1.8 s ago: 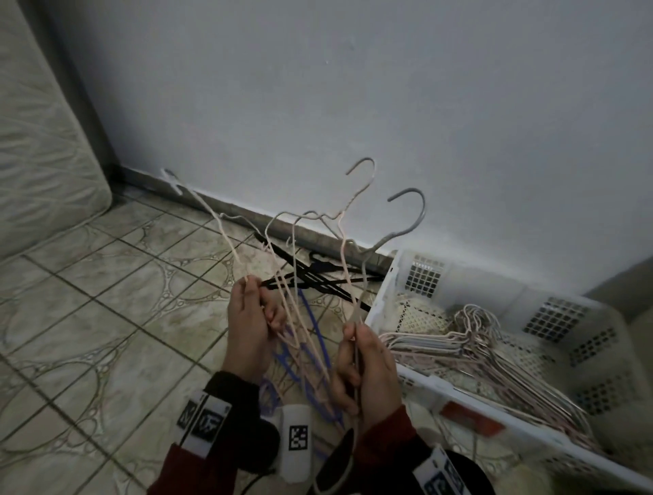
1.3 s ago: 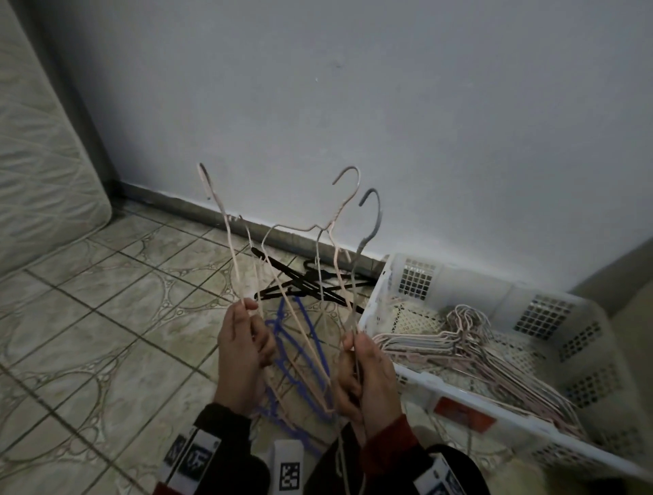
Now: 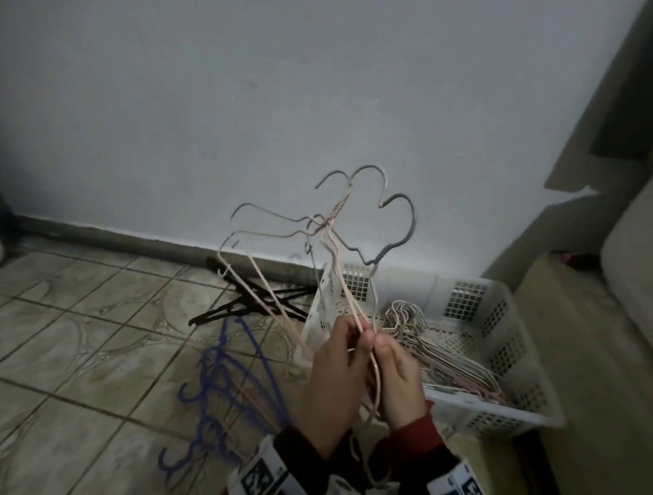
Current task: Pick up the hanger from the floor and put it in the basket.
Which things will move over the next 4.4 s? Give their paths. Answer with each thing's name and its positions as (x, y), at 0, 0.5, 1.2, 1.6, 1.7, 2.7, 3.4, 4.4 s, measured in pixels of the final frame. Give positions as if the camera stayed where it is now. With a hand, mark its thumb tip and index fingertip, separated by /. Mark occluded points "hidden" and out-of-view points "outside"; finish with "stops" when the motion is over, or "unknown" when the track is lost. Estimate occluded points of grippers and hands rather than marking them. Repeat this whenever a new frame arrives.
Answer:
bunch of pink and grey wire hangers: (326, 276) (373, 332) (411, 344) (417, 329) (419, 326) (428, 324) (425, 296) (390, 351)
left hand: (376, 334)/(374, 335) (316, 313)/(320, 308) (362, 346)/(365, 295) (364, 301)/(365, 296) (371, 299)/(377, 294) (382, 316)/(376, 328) (374, 282)/(375, 282) (335, 312)/(337, 303)
right hand: (372, 336)/(351, 340) (442, 370)/(445, 387) (512, 384)/(532, 375) (493, 353)/(516, 356) (481, 343)/(502, 347) (473, 328)/(482, 333) (492, 308)/(489, 308) (413, 337)/(406, 316)

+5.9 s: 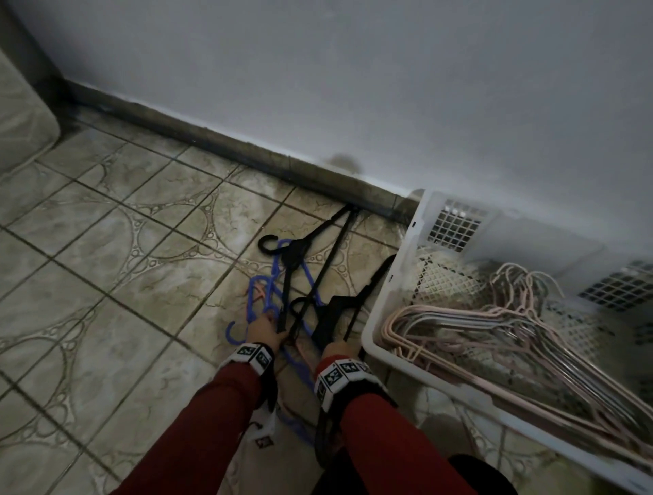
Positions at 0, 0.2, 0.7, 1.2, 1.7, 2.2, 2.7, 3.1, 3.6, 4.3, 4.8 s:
thin black plastic hanger: (301, 260) (298, 257) (228, 220) (303, 187) (507, 196) (588, 264) (561, 315) (516, 343) (537, 364) (517, 346) (517, 346)
wide-necked black plastic hanger: (339, 316) (336, 312) (320, 298) (353, 231) (545, 223) (624, 288) (583, 327) (529, 352) (548, 374) (528, 349) (528, 349)
bunch of blue and pink plastic hangers: (286, 327) (286, 327) (286, 327) (286, 327) (286, 327) (286, 327) (286, 327) (286, 327) (286, 327) (286, 327) (291, 339)
left hand: (284, 329)/(269, 322) (293, 336)/(286, 336) (214, 347)/(212, 340) (265, 363)/(262, 357) (380, 373)/(402, 377) (413, 375)/(420, 365) (441, 314)/(439, 327) (445, 311)/(439, 304) (296, 320)/(305, 312) (237, 406)/(232, 409) (281, 389)/(290, 401)
right hand: (329, 366)/(337, 363) (335, 355)/(341, 355) (305, 353)/(324, 335) (322, 323)/(332, 305) (479, 304)/(496, 327) outside outside (629, 399)/(622, 384) (493, 345)/(480, 331) (323, 402)/(319, 387) (312, 403)/(321, 386)

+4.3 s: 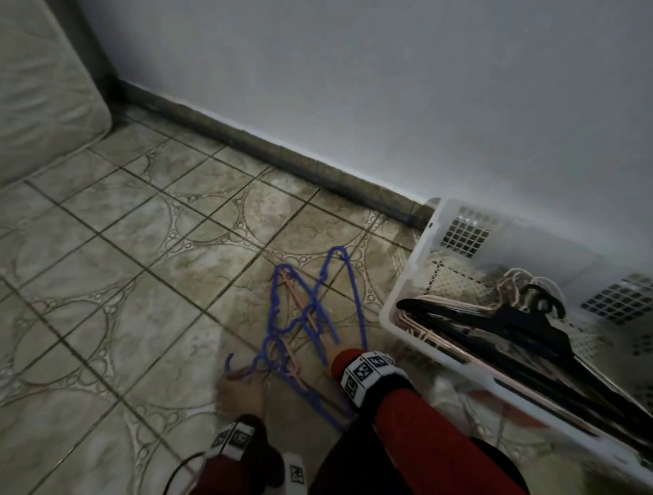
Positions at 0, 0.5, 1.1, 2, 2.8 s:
bunch of blue and pink plastic hangers: (306, 332) (302, 328) (306, 321) (486, 359) outside
left hand: (260, 373)/(255, 377) (298, 366)/(306, 378) (299, 343)/(314, 349) (441, 389)/(408, 359) (603, 385)/(596, 381)
right hand: (338, 376)/(334, 365) (328, 377)/(336, 365) (315, 363)/(318, 351) (491, 319)/(579, 230) outside

